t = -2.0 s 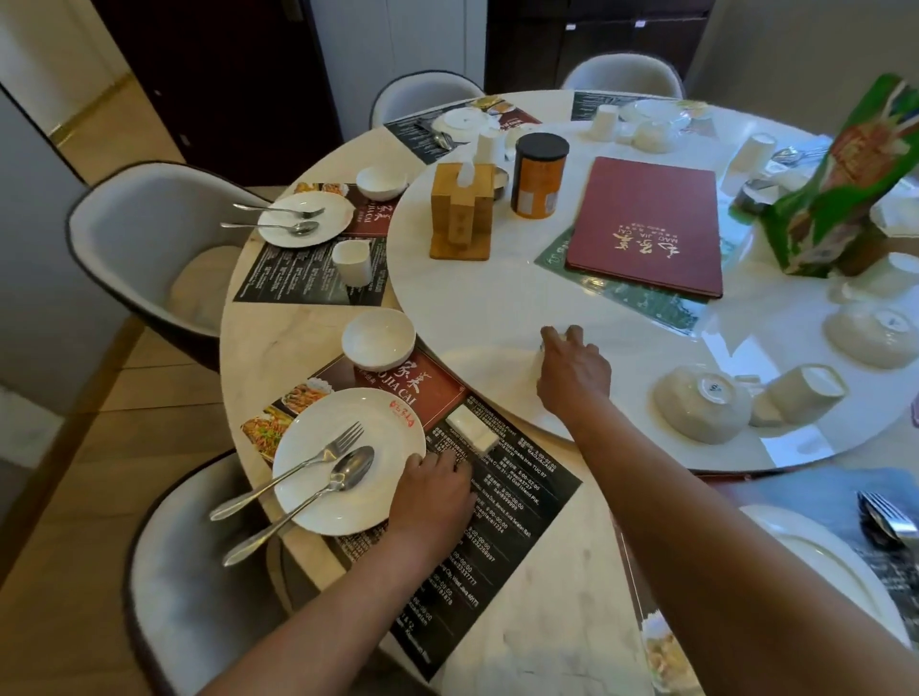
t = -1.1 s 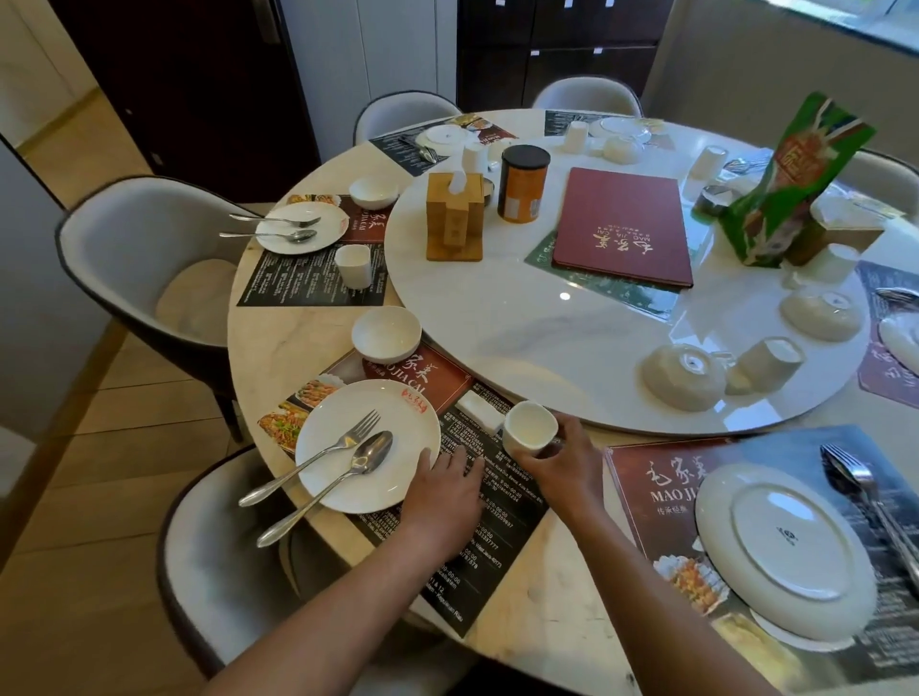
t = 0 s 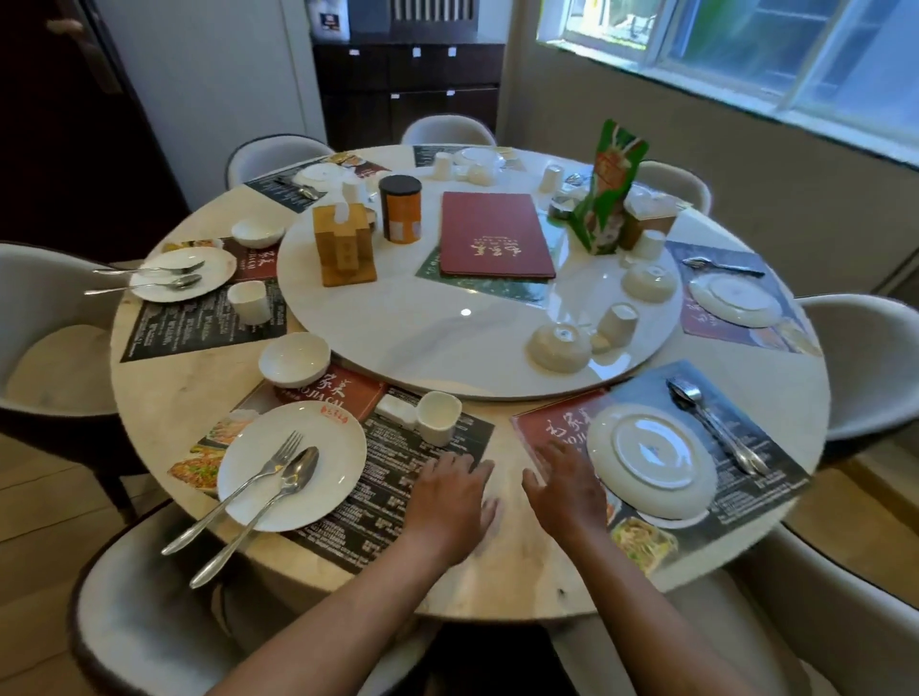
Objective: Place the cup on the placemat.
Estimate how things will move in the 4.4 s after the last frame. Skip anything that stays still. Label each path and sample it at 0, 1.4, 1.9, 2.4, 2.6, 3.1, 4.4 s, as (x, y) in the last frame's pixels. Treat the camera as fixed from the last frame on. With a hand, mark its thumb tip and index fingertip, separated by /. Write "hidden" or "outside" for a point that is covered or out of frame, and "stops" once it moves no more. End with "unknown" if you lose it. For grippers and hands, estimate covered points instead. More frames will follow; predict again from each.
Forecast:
small white bowl: (560, 346) (551, 361) (549, 423) (545, 427) stops
white plate with red logo: (650, 459) (650, 459) (650, 459) (650, 459) (650, 459) (650, 459) (668, 452)
left hand: (499, 493)/(490, 464) (562, 380)/(566, 363) (515, 421)/(517, 408) (517, 430)/(515, 419) (516, 430)/(512, 421) (605, 437)/(604, 414) (654, 508)/(658, 454)
right hand: (525, 467)/(533, 440) (600, 410)/(604, 385) (598, 459)/(613, 424) (600, 463)/(614, 423) (600, 463)/(614, 423) (637, 453)/(645, 433) (707, 450)/(723, 452)

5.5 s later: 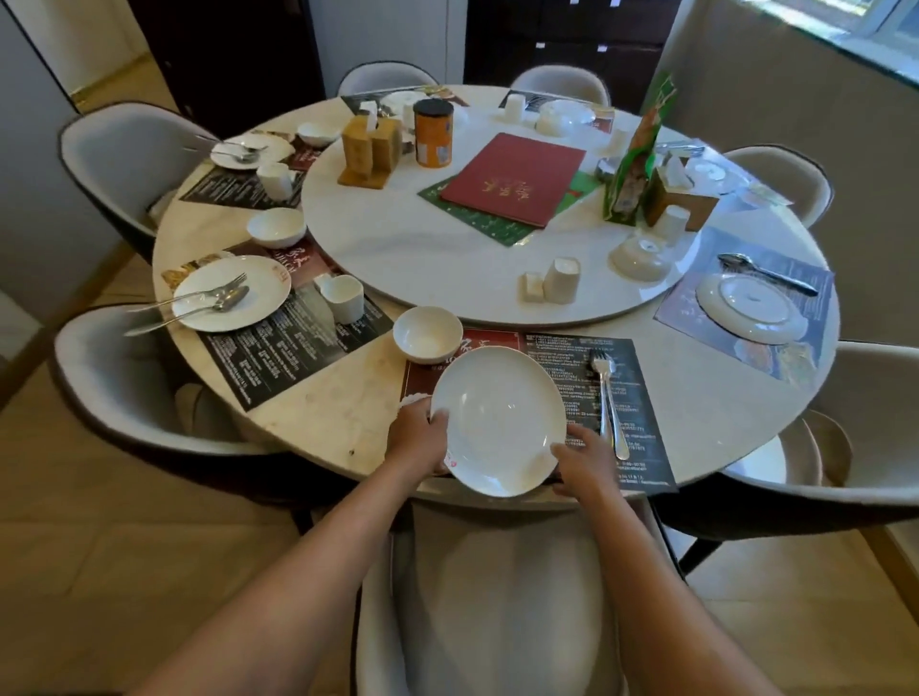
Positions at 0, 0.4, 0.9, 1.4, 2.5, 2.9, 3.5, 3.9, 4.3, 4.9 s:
white plate with red logo: (498, 420) (510, 454) (502, 447) (497, 458) (502, 431) stops
silver fork: (610, 406) (610, 406) (610, 406) (610, 406) (610, 406) (610, 406) (610, 406) (612, 390) (604, 390) (530, 442)
left hand: (440, 406)/(450, 408) (461, 413)/(463, 411) (466, 497)/(451, 477) (443, 450)/(442, 441) (455, 465)/(434, 451) (487, 477)/(456, 473) (630, 419)/(613, 415) (623, 391)/(615, 396) (608, 392)/(610, 397) (534, 450)/(537, 450)
right hand: (551, 446)/(563, 428) (561, 418)/(553, 397) (566, 449)/(559, 434) (549, 417)/(532, 402) (551, 414)/(539, 396) (557, 414)/(534, 386) (657, 422)/(635, 403) (661, 405)/(643, 408) (645, 380)/(636, 388) (580, 416)/(573, 395)

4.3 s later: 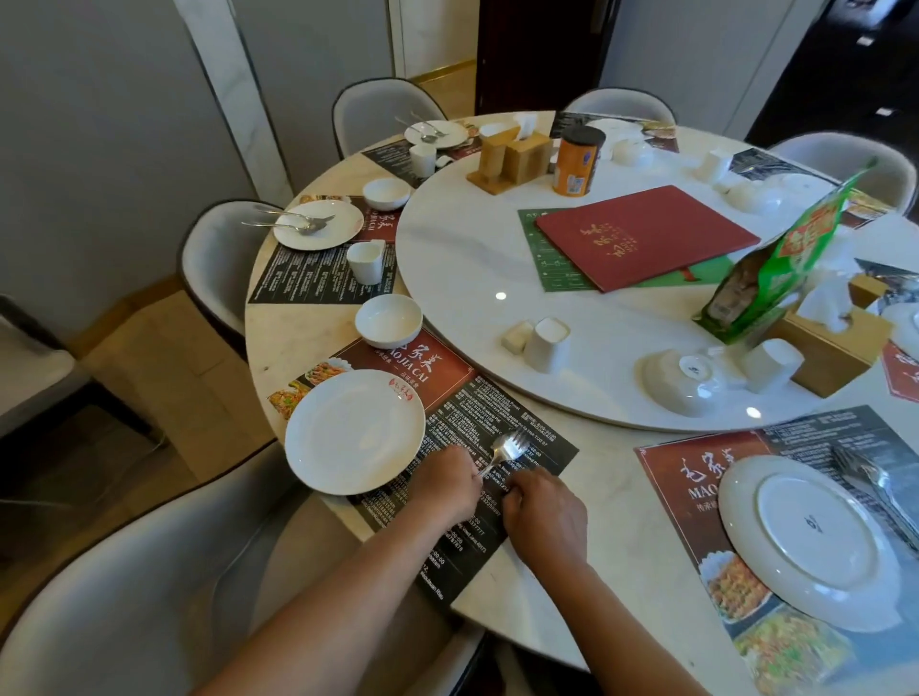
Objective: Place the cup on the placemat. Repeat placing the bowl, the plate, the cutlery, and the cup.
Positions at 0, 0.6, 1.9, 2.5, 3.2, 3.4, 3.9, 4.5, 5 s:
silver fork: (484, 469) (343, 447) (289, 453) stops
silver spoon: (477, 484) (477, 484) (477, 484) (471, 462) (314, 472) (314, 476) (311, 475) (319, 467) (319, 467)
left hand: (475, 471)/(473, 477) (331, 452)/(337, 456) (398, 474)/(395, 466) (449, 478)/(454, 474) (308, 478)/(319, 463) (309, 480)/(318, 464) (300, 482)/(311, 466) (328, 477)/(327, 450) (471, 399)/(463, 369)
right hand: (515, 486)/(509, 490) (409, 463)/(433, 446) (476, 484)/(479, 472) (493, 505)/(496, 486) (404, 484)/(414, 452) (402, 485)/(415, 447) (401, 489)/(418, 441) (412, 500)/(444, 448) (508, 421)/(542, 386)

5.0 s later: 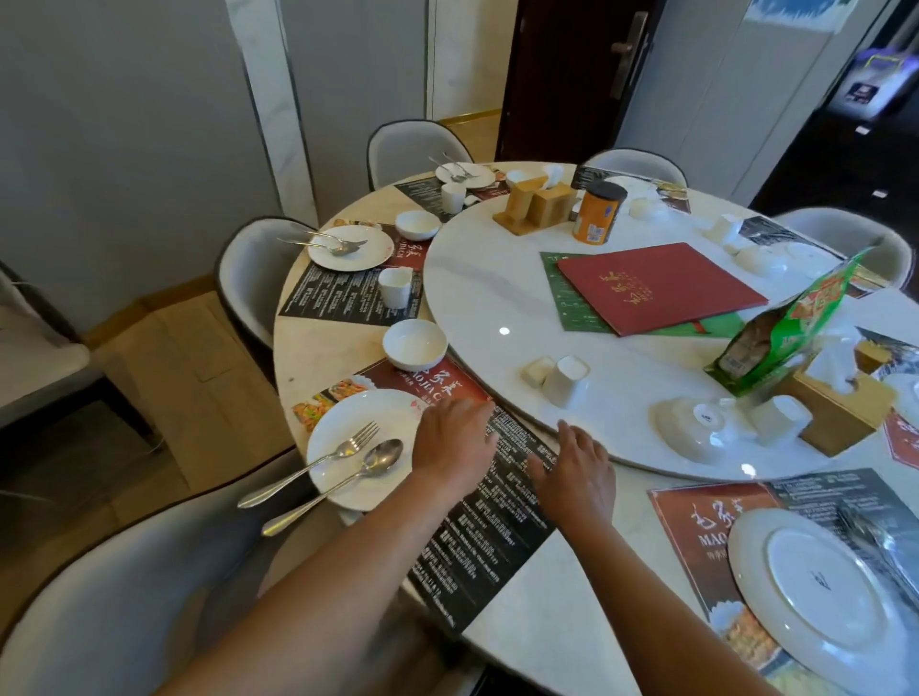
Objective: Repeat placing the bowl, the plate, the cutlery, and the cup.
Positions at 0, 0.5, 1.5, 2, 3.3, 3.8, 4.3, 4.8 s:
small white chopstick rest: (538, 372) (543, 366) (497, 428) (493, 437) (488, 424) stops
small white cup: (566, 380) (566, 380) (566, 380) (566, 380) (560, 380) (554, 444) (530, 446) (525, 446)
left hand: (498, 426)/(490, 396) (534, 372)/(533, 343) (471, 423)/(495, 407) (471, 423)/(491, 414) (512, 478)/(502, 448) (504, 496)/(497, 456) (497, 510)/(492, 467) (498, 509)/(493, 468)
right hand: (530, 450)/(564, 419) (568, 415)/(581, 404) (521, 472)/(539, 449) (521, 485)/(540, 447) (563, 391)/(568, 360) (548, 438)/(557, 446) (511, 457)/(548, 432) (508, 473)/(544, 428)

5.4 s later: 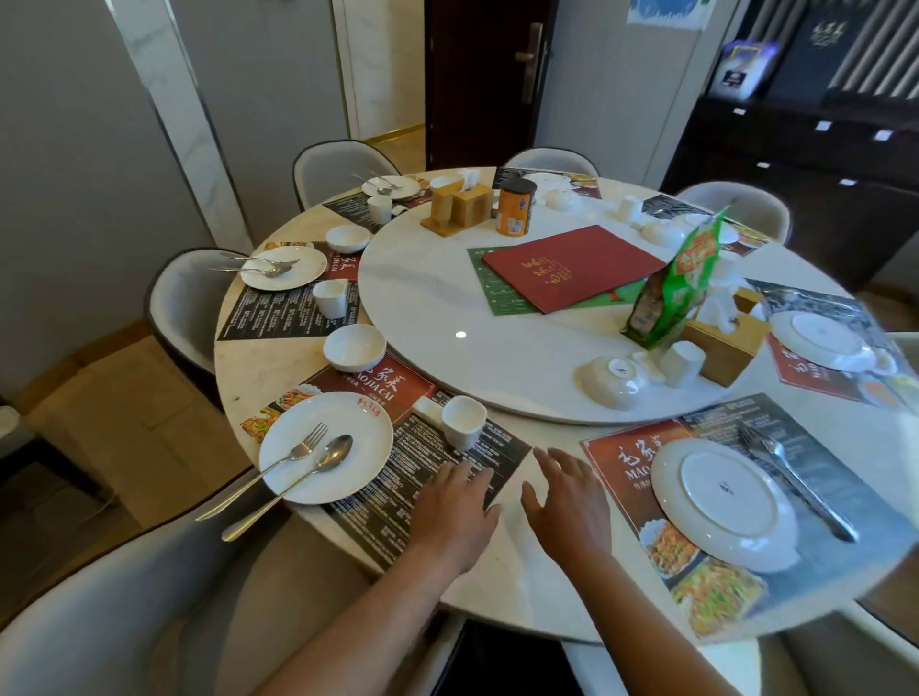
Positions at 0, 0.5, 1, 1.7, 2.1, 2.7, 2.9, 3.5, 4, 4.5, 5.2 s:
small white bowl: (613, 380) (613, 380) (621, 380) (605, 396) (596, 441) (599, 452) stops
white plate with red logo: (724, 502) (724, 502) (724, 502) (724, 502) (724, 502) (724, 502) (724, 502) (724, 502) (721, 502) (718, 505) (772, 499)
left hand: (503, 495)/(490, 459) (607, 474)/(601, 432) (630, 425)/(643, 369) (604, 417)/(617, 388) (566, 436)/(564, 423) (569, 451)/(571, 431) (569, 451)/(570, 433) (646, 471)/(641, 433) (723, 555)/(712, 477) (713, 564)/(710, 484) (740, 447)/(743, 445)
right hand: (524, 482)/(537, 447) (638, 490)/(652, 462) (660, 428)/(663, 404) (654, 453)/(660, 419) (655, 488)/(680, 460) (658, 499)/(681, 462) (657, 500)/(680, 462) (695, 499)/(715, 482) (763, 511)/(794, 553) (755, 524)/(795, 551) (868, 479)/(834, 499)

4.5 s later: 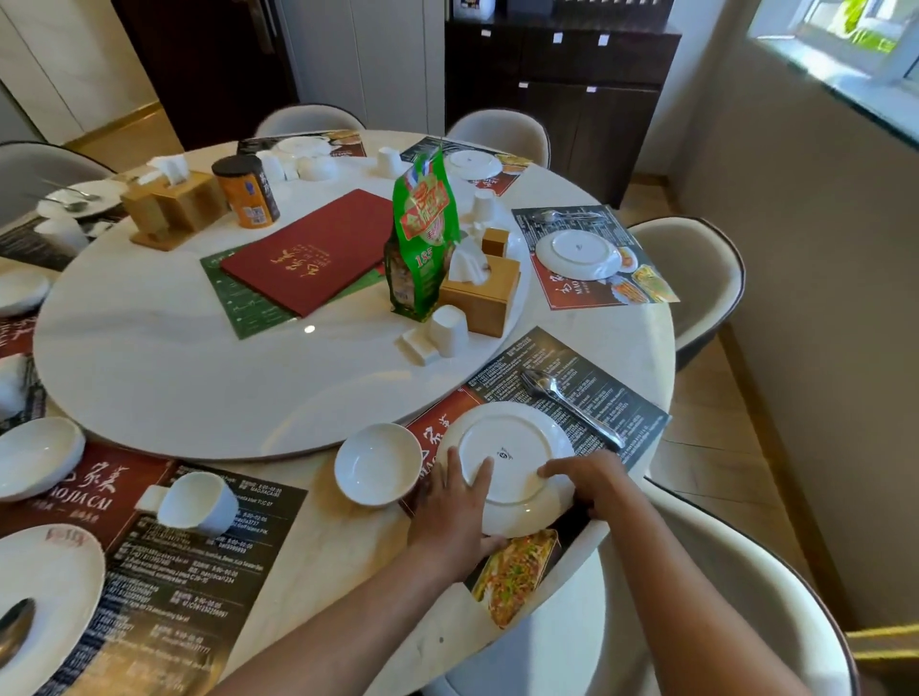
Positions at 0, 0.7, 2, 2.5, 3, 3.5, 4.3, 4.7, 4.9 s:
white plate with red logo: (505, 466) (522, 463) (519, 512) stops
left hand: (505, 535)/(488, 453) (472, 430)/(482, 420) (466, 535)/(441, 492) (472, 571)/(447, 529) (470, 565)/(447, 521) (556, 459)/(532, 450) (576, 416)/(572, 417) (569, 412)/(572, 421) (569, 425)/(567, 429)
right hand: (532, 478)/(575, 481) (587, 414)/(569, 442) (558, 463)/(580, 482) (585, 477)/(560, 474) (599, 487)/(560, 474) (607, 421)/(587, 404) (612, 398)/(589, 399) (615, 398)/(590, 397) (602, 398)/(595, 396)

